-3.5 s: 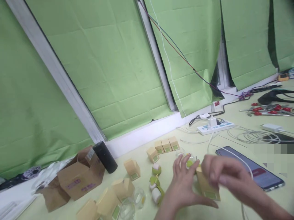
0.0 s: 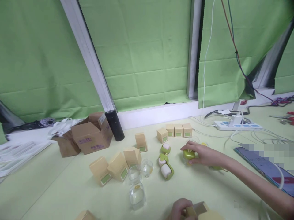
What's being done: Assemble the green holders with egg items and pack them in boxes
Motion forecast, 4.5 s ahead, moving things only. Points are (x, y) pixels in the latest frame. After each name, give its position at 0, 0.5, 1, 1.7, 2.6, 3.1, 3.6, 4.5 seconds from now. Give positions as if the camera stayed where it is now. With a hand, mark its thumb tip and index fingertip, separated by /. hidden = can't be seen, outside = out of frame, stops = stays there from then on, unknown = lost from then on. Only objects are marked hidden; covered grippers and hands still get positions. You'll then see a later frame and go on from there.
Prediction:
small tan box with green label: hidden hidden (195, 210) (194, 206) (157, 136) (156, 140) (156, 137) (156, 137)
green holder lid with egg: (189, 155) (187, 164) (192, 200) hidden hidden hidden hidden hidden
clear plastic holder cup: (185, 159) (180, 168) hidden hidden hidden hidden hidden hidden
green holder lid with egg: (167, 171) (167, 171) (167, 171) (167, 171) (167, 171) (167, 171) (167, 171) (185, 181)
clear plastic holder cup: (137, 196) (137, 196) (137, 196) (137, 196) (137, 196) (137, 196) (149, 198) (173, 202)
right hand: (190, 162)/(182, 152) (190, 177)/(181, 156) (197, 208)/(187, 198) (190, 194)/(182, 193) (162, 143)/(154, 131) (156, 138)/(154, 136) (160, 163)/(157, 159) (189, 192)/(178, 168)

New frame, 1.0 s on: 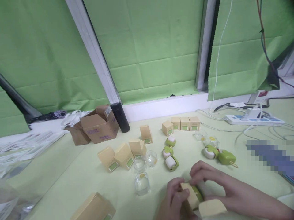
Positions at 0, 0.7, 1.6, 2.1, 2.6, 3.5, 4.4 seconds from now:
small tan box with green label: (198, 202) (198, 197) (162, 129) (160, 133) (161, 130) stops
green holder lid with egg: (171, 163) (171, 163) (171, 163) (171, 163) (171, 163) (188, 173) (188, 196)
clear plastic holder cup: (142, 183) (142, 183) (142, 183) (142, 183) (153, 185) (177, 191) hidden
left hand: (196, 218)/(189, 193) outside/(192, 196) unknown
right hand: (201, 200)/(191, 190) (194, 186)/(186, 184) (166, 135)/(159, 123) (160, 130)/(158, 128) (164, 155)/(162, 151) (194, 184)/(182, 161) (192, 216)/(177, 193)

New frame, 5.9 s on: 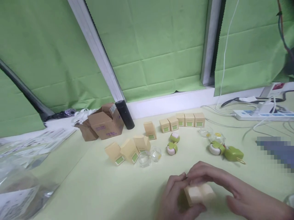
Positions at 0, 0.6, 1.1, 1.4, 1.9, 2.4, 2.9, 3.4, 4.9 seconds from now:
small tan box with green label: (199, 194) (195, 192) (133, 123) (139, 128) (141, 131) stops
green holder lid with egg: (172, 149) (172, 149) (172, 149) (172, 149) (171, 149) (190, 158) (194, 178) (193, 186) (198, 175)
clear plastic holder cup: (156, 154) (156, 154) (156, 154) (156, 154) (156, 154) (183, 175) (190, 186) (189, 193) hidden
small tan box with green label: (150, 130) (150, 130) (150, 130) (150, 130) (150, 130) (150, 130) (150, 130) (150, 130) (201, 182)
left hand: (201, 210)/(193, 184) (203, 214)/(183, 180) (136, 126)/(129, 117) (143, 122)/(142, 122) (153, 151)/(149, 147) (189, 188)/(189, 175) (201, 199)/(183, 174) (178, 176)/(166, 148) (194, 192)/(193, 178)
right hand: (214, 209)/(190, 183) (191, 179)/(187, 183) (199, 163)/(190, 158) unknown

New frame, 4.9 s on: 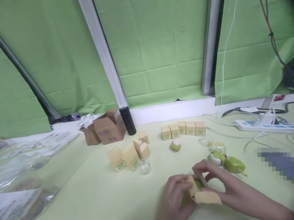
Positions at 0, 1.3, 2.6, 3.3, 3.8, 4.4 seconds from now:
small tan box with green label: (201, 192) (183, 169) (158, 136) stops
green holder lid with egg: (175, 146) (175, 146) (193, 172) (192, 185) (191, 189) (191, 188)
clear plastic holder cup: (144, 166) (144, 166) (149, 169) (188, 193) (187, 198) (188, 197)
left hand: (194, 202)/(193, 187) (185, 177)/(179, 154) (154, 180)/(156, 171) (186, 203)/(180, 175) (191, 211)/(182, 179) (133, 164)/(133, 156)
right hand: (201, 190)/(190, 178) (197, 163)/(191, 157) (193, 163)/(185, 164) (198, 197)/(181, 178) (196, 199)/(180, 180) (195, 196)/(183, 179)

